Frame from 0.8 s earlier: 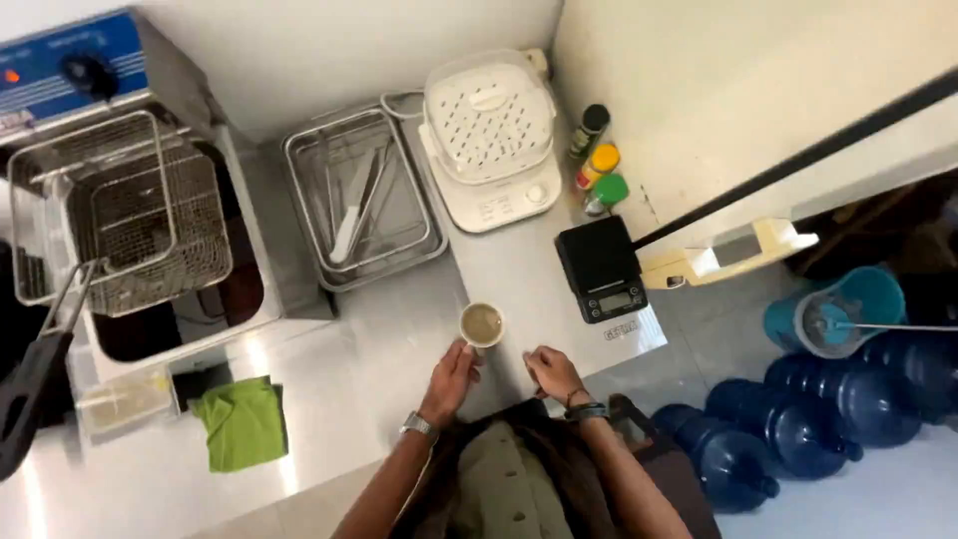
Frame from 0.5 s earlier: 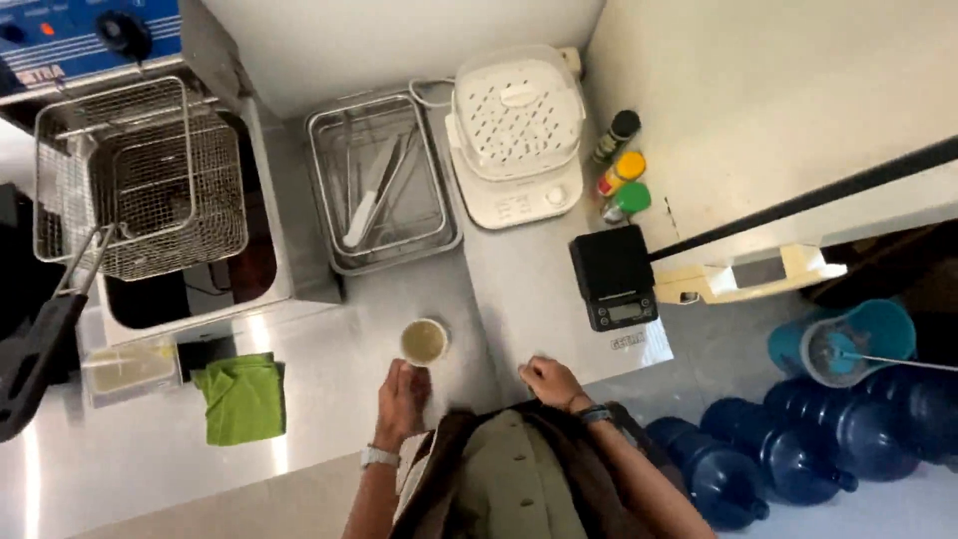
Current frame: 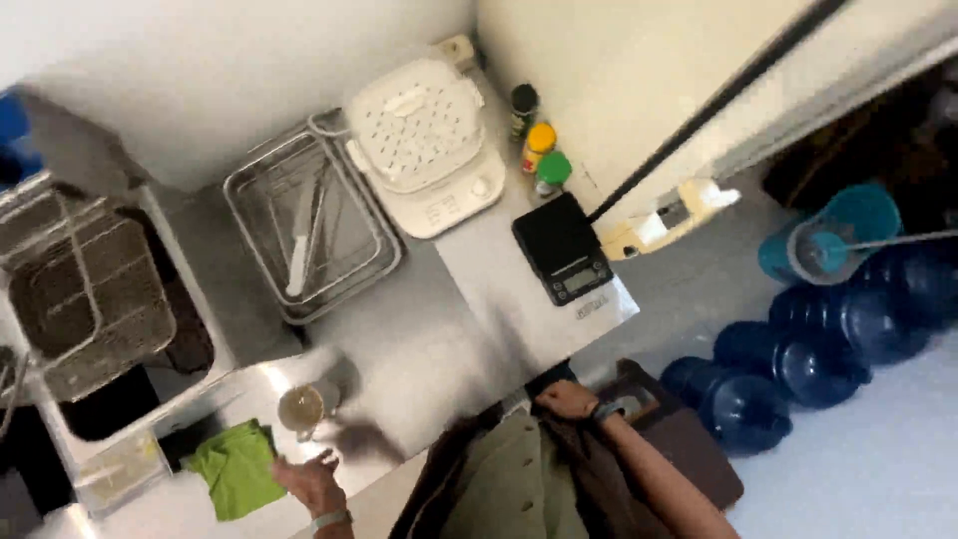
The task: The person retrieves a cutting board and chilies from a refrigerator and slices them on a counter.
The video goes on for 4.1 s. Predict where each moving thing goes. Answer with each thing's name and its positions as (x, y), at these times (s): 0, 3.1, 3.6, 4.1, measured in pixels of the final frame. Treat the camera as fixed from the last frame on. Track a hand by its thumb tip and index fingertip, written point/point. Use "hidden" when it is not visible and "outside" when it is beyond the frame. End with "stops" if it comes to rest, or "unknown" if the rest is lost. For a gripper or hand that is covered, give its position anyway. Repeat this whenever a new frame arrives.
white cutting board: hidden (700, 314) (868, 301) (897, 441)
left hand: (276, 463)/(278, 460) (678, 302)/(640, 306) (673, 312)/(669, 308) (663, 351)/(660, 346)
right hand: (535, 396)/(551, 410) (664, 306)/(661, 301) (922, 373)/(911, 365) outside

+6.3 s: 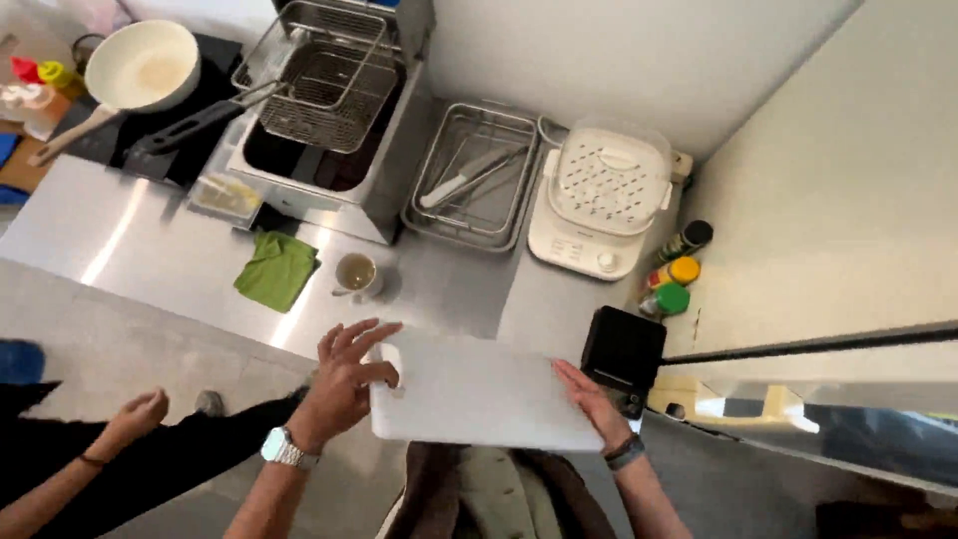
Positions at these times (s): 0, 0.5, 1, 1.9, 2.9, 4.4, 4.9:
white cutting board: (482, 394) (479, 375) (481, 334) stops
glass refrigerator door: (823, 412) (823, 412) (823, 412) (817, 456) (903, 451) outside outside
plastic container of chilies: hidden hidden hidden hidden hidden (738, 368) (793, 470)
clear plastic lid: hidden hidden hidden hidden hidden (739, 367) (793, 469)
left hand: (391, 383)/(390, 390) (382, 357)/(393, 357) (397, 315)/(401, 318) (507, 400)/(509, 356) (499, 401)/(507, 364) (692, 376)/(683, 368) (725, 452)/(708, 438)
right hand: (568, 393)/(558, 364) (559, 393)/(551, 364) (556, 349)/(556, 328) (801, 423)/(743, 402) (780, 412)/(724, 385) outside unknown

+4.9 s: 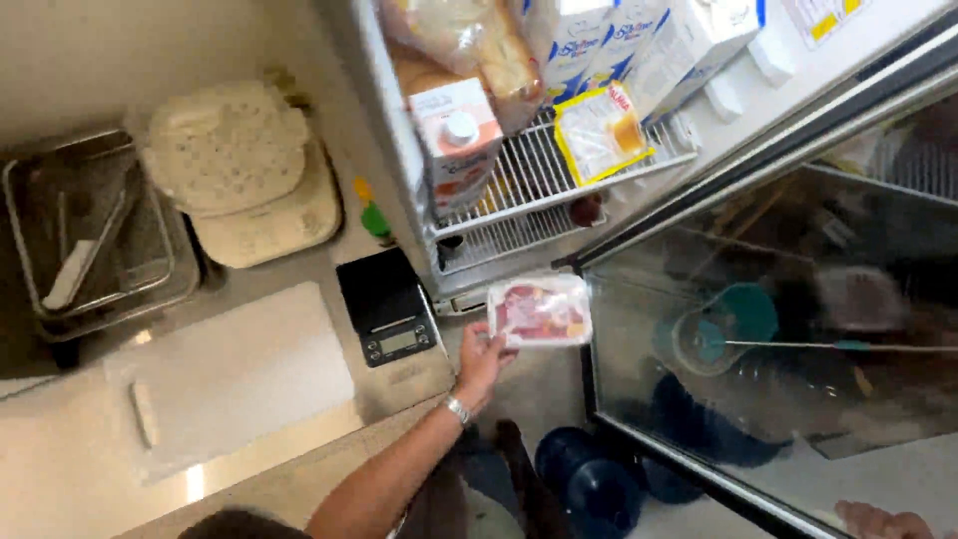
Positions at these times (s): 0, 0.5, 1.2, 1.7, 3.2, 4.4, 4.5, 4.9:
glass refrigerator door: (717, 360) (636, 400) (542, 351) stops
plastic container of chilies: (540, 311) (237, 454) (137, 455) (143, 430) (160, 441) (166, 428) (168, 425) (165, 415)
clear plastic lid: (540, 310) (236, 452) (135, 454) (142, 428) (159, 440) (165, 427) (167, 424) (164, 414)
left hand: (501, 329)/(489, 325) (203, 509)/(201, 501) (80, 497)/(84, 487) (88, 438)/(78, 423) (207, 459)/(187, 395) (239, 445)/(238, 429) (241, 439)/(239, 424) (236, 427)/(243, 412)

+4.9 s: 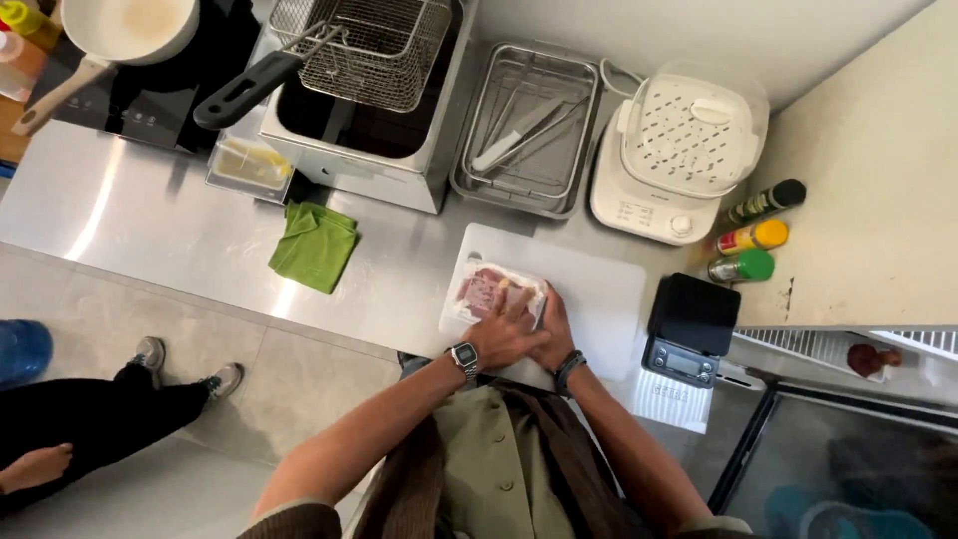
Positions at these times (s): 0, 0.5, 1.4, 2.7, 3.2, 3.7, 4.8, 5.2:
clear plastic lid: (498, 295) (495, 294) (500, 291) (489, 286) (406, 277) stops
garlic clove: hidden hidden hidden hidden (517, 280) (517, 280) (546, 277) (573, 304)
left hand: (541, 341)/(549, 333) (524, 342)/(544, 326) (519, 348)/(546, 320) (522, 296)/(538, 275) (382, 268)/(379, 260) (430, 292)/(420, 273) (472, 340)/(471, 324) (484, 328)/(485, 320)
right hand: (510, 330)/(541, 281) (507, 329)/(540, 285) (495, 333)/(537, 280) (501, 339)/(545, 291) (512, 342)/(559, 288) (536, 313)/(556, 285) (548, 280)/(548, 273) (576, 305)/(572, 302)

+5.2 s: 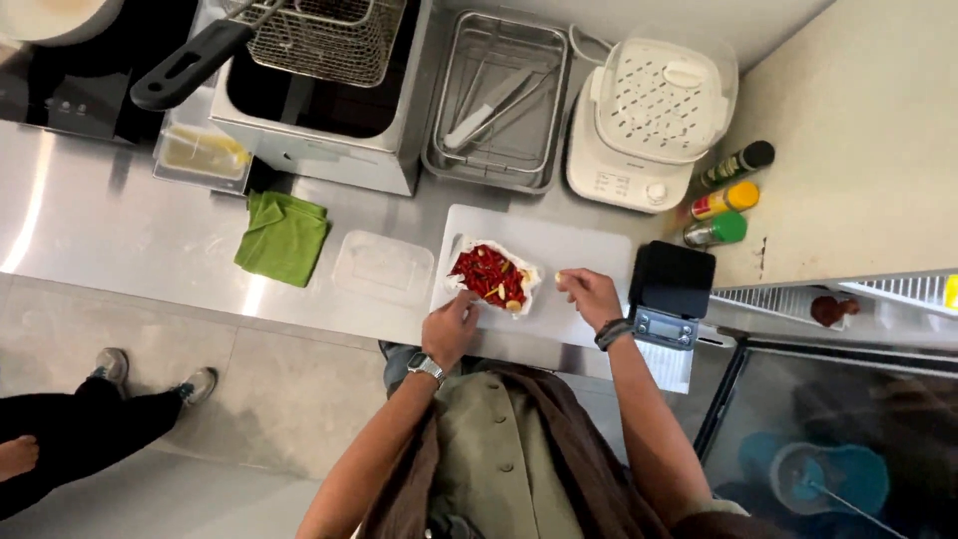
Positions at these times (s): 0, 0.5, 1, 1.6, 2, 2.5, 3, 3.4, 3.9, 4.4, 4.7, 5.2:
garlic clove: (560, 277) (559, 272) (561, 264) (540, 286) stops
left hand: (473, 309)/(473, 301) (472, 320)/(472, 306) (459, 328)/(456, 303) (468, 354)/(451, 344) (466, 358)/(451, 337) (465, 345)/(454, 327) (470, 343)/(461, 332) (465, 344)/(459, 337) (466, 343)/(458, 336) (469, 351)/(460, 342) stops
right hand: (563, 278)/(559, 276) (577, 287)/(573, 276) (559, 273)/(561, 257) (540, 297)/(547, 268) (530, 284)/(530, 271) (498, 284)/(498, 279) (554, 280)/(559, 276) (575, 259)/(572, 259) (494, 282)/(490, 276) (472, 284)/(478, 284) (538, 264)/(538, 262) (514, 277)/(518, 278)

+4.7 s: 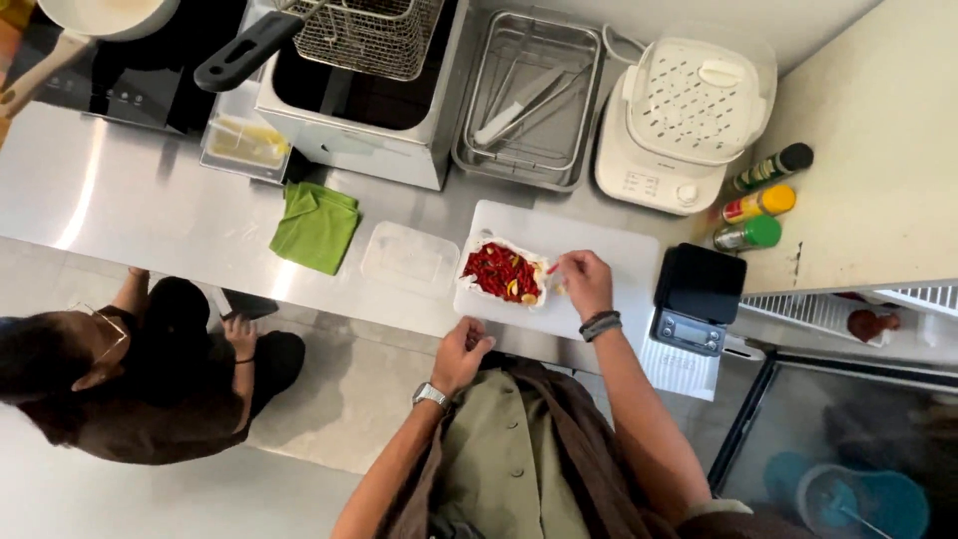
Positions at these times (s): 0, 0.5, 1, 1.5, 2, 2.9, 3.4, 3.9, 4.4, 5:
plastic container of chilies: (504, 274) (504, 274) (504, 274) (504, 274) (504, 274) (504, 274) (504, 274) (504, 274) (498, 282) (478, 312)
clear plastic lid: (409, 259) (409, 259) (409, 259) (409, 259) (408, 262) (399, 304) (487, 302) (503, 272) (497, 280) (478, 310)
red chili: (552, 269) (566, 279) (580, 289) stops
red chili: hidden hidden hidden (521, 259) (596, 287) stops
left hand: (492, 340)/(482, 333) (494, 342)/(482, 335) (486, 339)/(482, 334) (488, 340)/(482, 334) (423, 290)/(411, 280) (366, 308)/(352, 298) (429, 292)/(444, 285) (457, 263)/(458, 245) (450, 266)/(451, 255) (437, 293)/(444, 274)
right hand: (561, 261)/(561, 260) (536, 274)/(540, 275) (518, 271)/(520, 264) (517, 262)/(522, 257) (588, 279)/(592, 282) (428, 335)/(450, 301) (531, 284)/(520, 276) (542, 280)/(554, 272) (535, 282)/(544, 274) (522, 289)/(524, 285)

